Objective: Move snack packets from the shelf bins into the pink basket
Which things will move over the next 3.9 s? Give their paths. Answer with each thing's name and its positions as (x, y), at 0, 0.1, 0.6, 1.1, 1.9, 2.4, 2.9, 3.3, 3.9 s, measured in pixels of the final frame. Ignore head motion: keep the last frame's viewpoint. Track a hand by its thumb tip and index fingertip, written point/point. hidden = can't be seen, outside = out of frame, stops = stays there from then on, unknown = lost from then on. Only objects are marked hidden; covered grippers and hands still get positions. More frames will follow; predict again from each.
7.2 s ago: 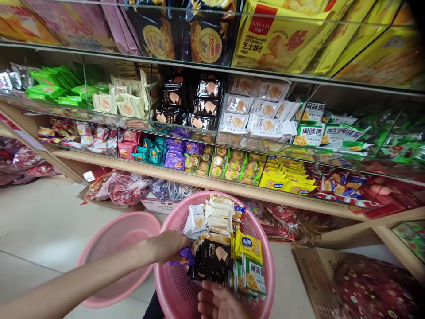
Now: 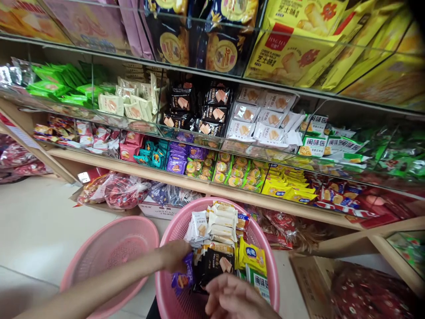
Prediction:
purple snack packet: (197, 152) (197, 152) (197, 152) (197, 152) (197, 151) (211, 194) (200, 225) (197, 232) (169, 240)
left hand: (185, 273)/(189, 261) (184, 268)/(188, 259) (183, 267)/(185, 259) (181, 254)/(184, 245) (176, 255)/(181, 245) (178, 231)/(179, 217) (189, 220)/(192, 220) (183, 228)/(181, 232) (164, 224)/(161, 229)

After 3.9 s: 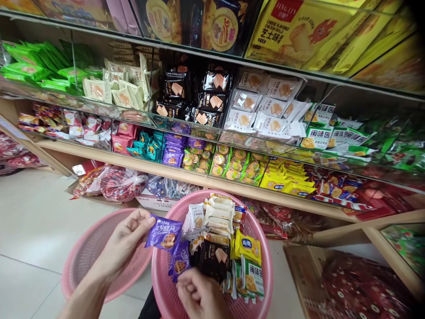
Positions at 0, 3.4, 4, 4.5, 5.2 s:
bunch of purple snack packets: (195, 143) (193, 167) (200, 206) (182, 233) (173, 266)
right hand: (181, 284)/(179, 280) (194, 172)/(201, 172) (197, 208)/(200, 211) (201, 221)/(189, 237) (185, 254)/(171, 265)

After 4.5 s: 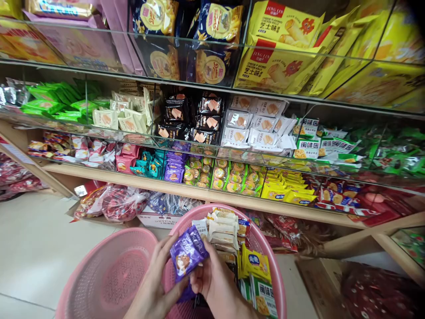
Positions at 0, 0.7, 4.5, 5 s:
bunch of purple snack packets: (188, 253) (179, 291) hidden hidden
left hand: (182, 273)/(178, 235) (169, 313)/(176, 270) unknown
right hand: (206, 238)/(194, 256) (192, 276)/(178, 290) (182, 156)/(181, 160) (185, 157)/(185, 157)

